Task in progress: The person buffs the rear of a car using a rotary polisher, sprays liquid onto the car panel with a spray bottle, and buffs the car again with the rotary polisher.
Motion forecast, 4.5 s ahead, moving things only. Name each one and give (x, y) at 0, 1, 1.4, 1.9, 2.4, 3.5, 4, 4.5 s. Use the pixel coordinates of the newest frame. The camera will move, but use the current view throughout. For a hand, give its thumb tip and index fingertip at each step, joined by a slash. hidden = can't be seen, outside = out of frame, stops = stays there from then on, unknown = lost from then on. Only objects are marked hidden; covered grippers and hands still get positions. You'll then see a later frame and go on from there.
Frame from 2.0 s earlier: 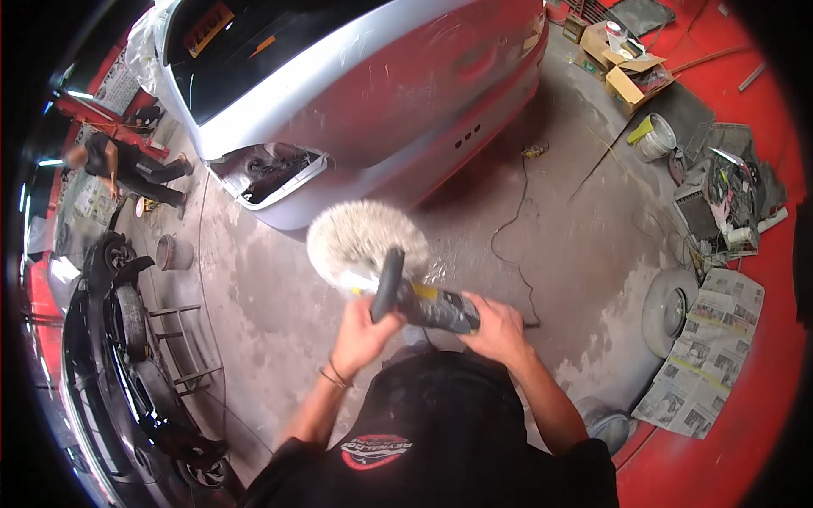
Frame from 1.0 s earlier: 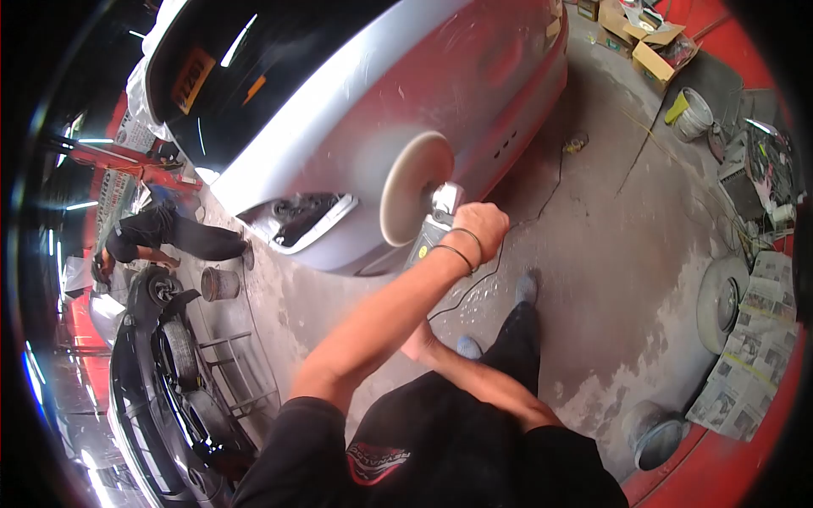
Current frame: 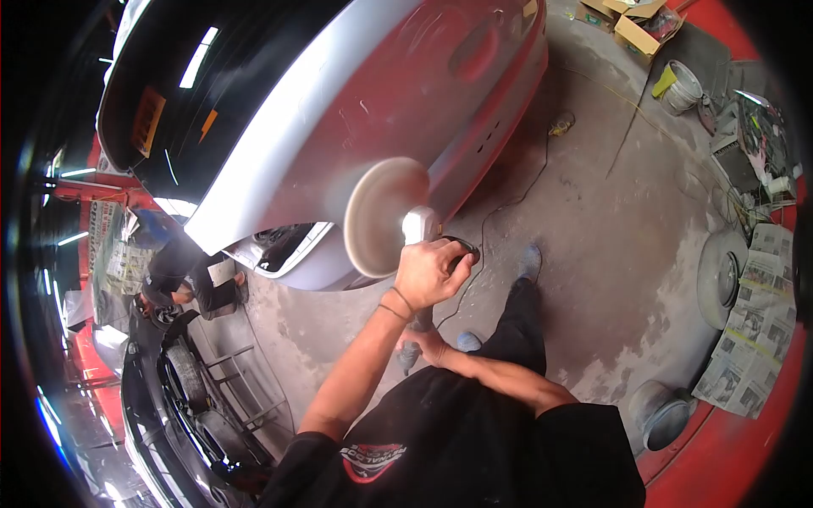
rotary polisher with wool pad: (418, 231) (542, 83) (492, 164) (361, 260) (359, 228) (395, 218) (471, 134) (414, 231)
left hand: (470, 260)/(463, 257) (595, 92)/(585, 93) (556, 169)/(543, 167) (405, 306)/(400, 304) (387, 273)/(383, 275) (412, 284)/(386, 256) outside/(203, 501) (421, 283)/(389, 261)
right hand: (398, 333)/(400, 327) (529, 141)/(507, 144) (467, 229)/(452, 238) (343, 345)/(338, 333) (348, 333)/(351, 332) (393, 315)/(397, 284) (416, 239)/(409, 239) (403, 310)/(399, 305)

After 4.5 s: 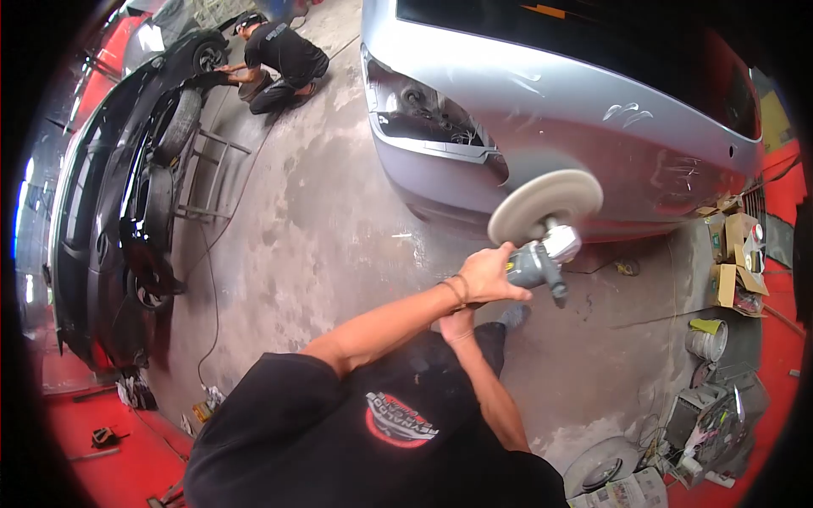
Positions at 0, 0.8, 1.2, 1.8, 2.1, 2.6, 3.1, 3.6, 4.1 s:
rotary polisher with wool pad: (544, 254) (410, 171) (521, 245) (528, 221) (479, 194) (602, 232) (590, 270) (562, 258) (635, 277)
left hand: (527, 298)/(510, 253) (415, 233)/(418, 207) (497, 283)/(487, 243) (496, 276)/(486, 222) (490, 265)/(478, 218) (589, 281)/(594, 242) (577, 303)/(568, 266) (553, 305)/(540, 268) (624, 310)/(611, 277)
right hand: (463, 285)/(457, 276) (362, 239)/(373, 224) (415, 252)/(426, 242) (428, 260)/(445, 246) (441, 277)/(446, 263) (547, 269)/(553, 260) (515, 288)/(504, 277) (472, 301)/(472, 285) (582, 305)/(573, 308)

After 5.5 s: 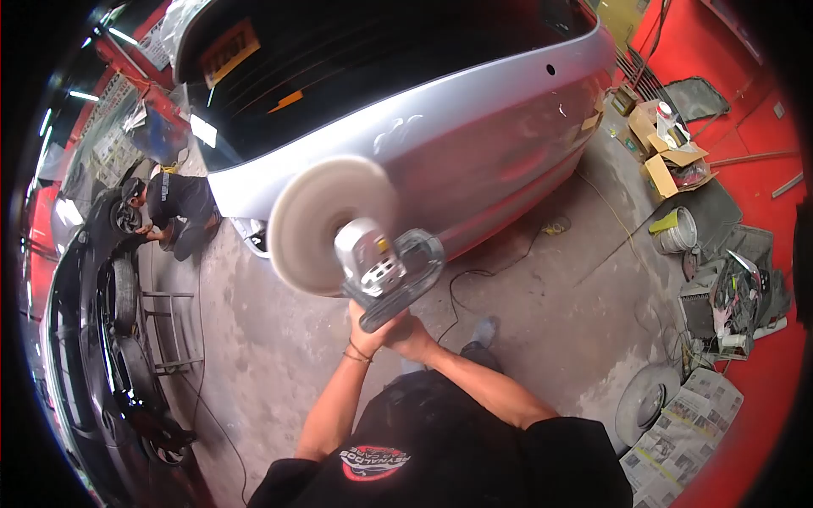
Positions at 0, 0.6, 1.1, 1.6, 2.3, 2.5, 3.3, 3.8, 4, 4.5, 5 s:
rotary polisher with wool pad: (371, 264) (467, 247) (578, 154) (409, 199) (417, 274) (417, 288) (456, 212) (459, 283) (430, 295) (309, 302) (328, 311)
left hand: (403, 312)/(392, 289) (481, 294)/(466, 265) (598, 195)/(559, 176) (446, 244)/(429, 221) (453, 288)/(450, 274) (445, 298)/(450, 283) (466, 295)/(453, 245) (456, 318)/(443, 298) (418, 331)/(405, 304) (293, 348)/(291, 309) (312, 353)/(310, 320)
right hand: (379, 340)/(379, 324) (441, 330)/(439, 318) (546, 232)/(539, 233) (433, 299)/(439, 298) (491, 322)/(495, 301) (498, 324)/(502, 302) (452, 320)/(454, 314) (412, 345)/(402, 343) (372, 365)/(364, 355) (243, 334)/(238, 314) (254, 341)/(254, 326)

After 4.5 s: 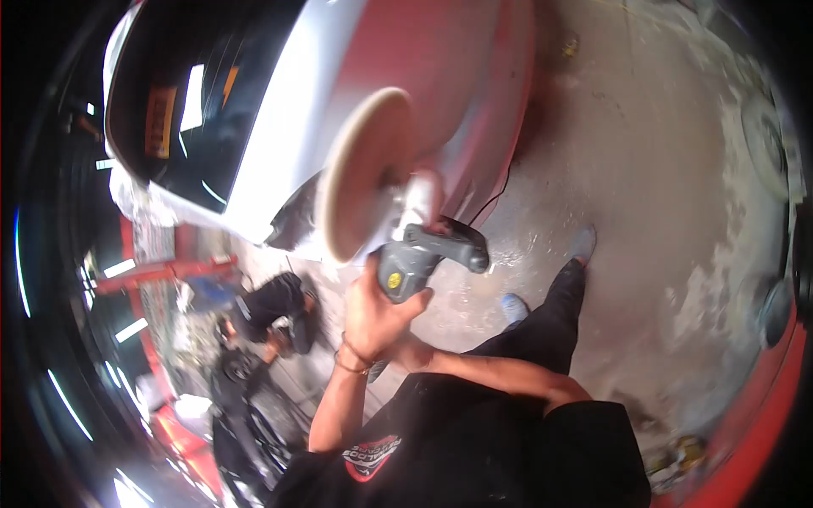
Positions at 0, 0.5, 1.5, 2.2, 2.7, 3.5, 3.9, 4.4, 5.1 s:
rotary polisher with wool pad: (413, 235) (441, 226) (547, 22) (516, 135) (512, 149) outside outside (490, 148) (427, 120)
left hand: (429, 292)/(395, 250) (458, 283)/(427, 249) (577, 49)/(540, 56) (539, 175)/(506, 171) (530, 194)/(498, 187) outside outside (505, 196)/(471, 182) (478, 176)/(422, 161)
right hand: (373, 338)/(355, 324) (389, 335)/(380, 320) (556, 95)/(552, 103) (497, 237)/(493, 244) (488, 248)/(484, 254) outside (535, 17)/(530, 23) (473, 259)/(453, 264) (459, 270)/(452, 260)

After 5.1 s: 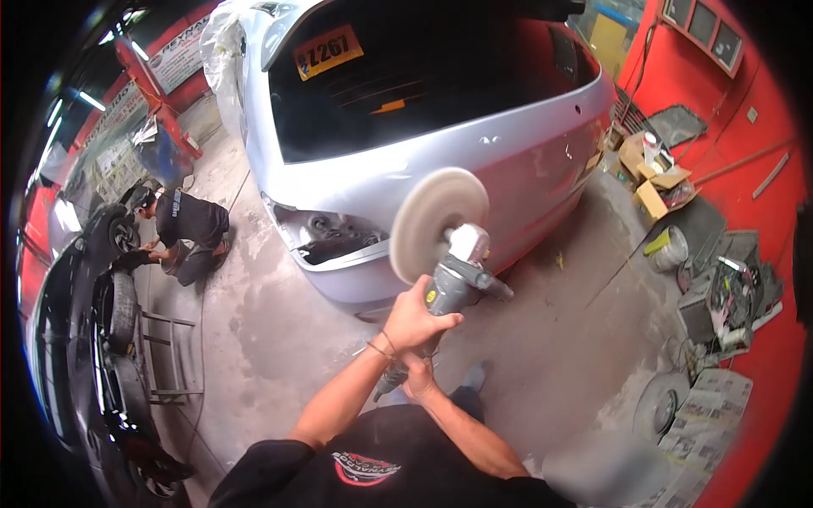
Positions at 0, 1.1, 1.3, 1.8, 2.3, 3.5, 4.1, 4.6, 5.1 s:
rotary polisher with wool pad: (457, 264) (335, 250) (368, 230) (476, 189) (318, 205) (286, 138) (300, 132) (298, 137) (440, 183)
left hand: (461, 318)/(435, 281) (383, 263)/(383, 257) (417, 252)/(413, 248) (522, 223)/(502, 211) (351, 224)/(353, 212) (293, 148)/(323, 126) (315, 143)/(340, 128) (315, 151)/(338, 135) (470, 218)/(458, 201)
right hand: (399, 349)/(396, 339) (404, 323)/(409, 300) (430, 320)/(438, 298) (517, 303)/(521, 307) (390, 300)/(408, 300) (366, 183)/(381, 159) (386, 185)/(399, 166) (384, 196)/(394, 177) (472, 285)/(477, 279)

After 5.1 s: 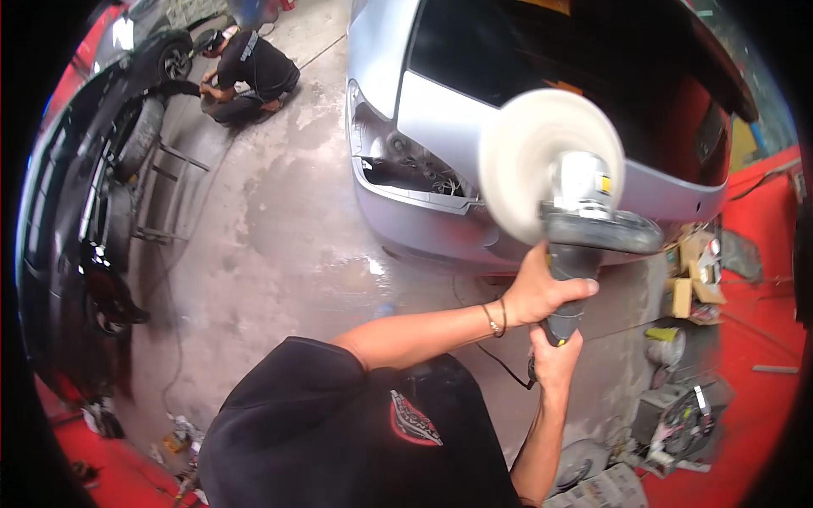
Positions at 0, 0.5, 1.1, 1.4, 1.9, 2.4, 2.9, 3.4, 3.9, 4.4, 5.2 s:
rotary polisher with wool pad: (574, 213) (571, 218) (416, 221) (570, 246) (650, 266) (444, 208) (432, 253) (461, 291) (374, 245) (451, 232) (682, 271)
left hand: (592, 287)/(582, 247) (569, 285)/(564, 267) (417, 254)/(452, 229) (587, 302)/(589, 284) (650, 322)/(642, 286) (455, 265)/(471, 249) (434, 294)/(430, 272) (451, 327)/(453, 292) (390, 306)/(378, 261) (493, 316)/(484, 284) (682, 317)/(668, 289)
right hand: (536, 325)/(542, 319) (489, 309)/(492, 308) (436, 323)/(457, 301) (552, 343)/(560, 323) (585, 328)/(582, 333) (435, 312)/(449, 291) (408, 318)/(416, 301) (371, 312)/(374, 302) (330, 304)/(326, 290) (430, 324)/(438, 299) (629, 322)/(629, 322)

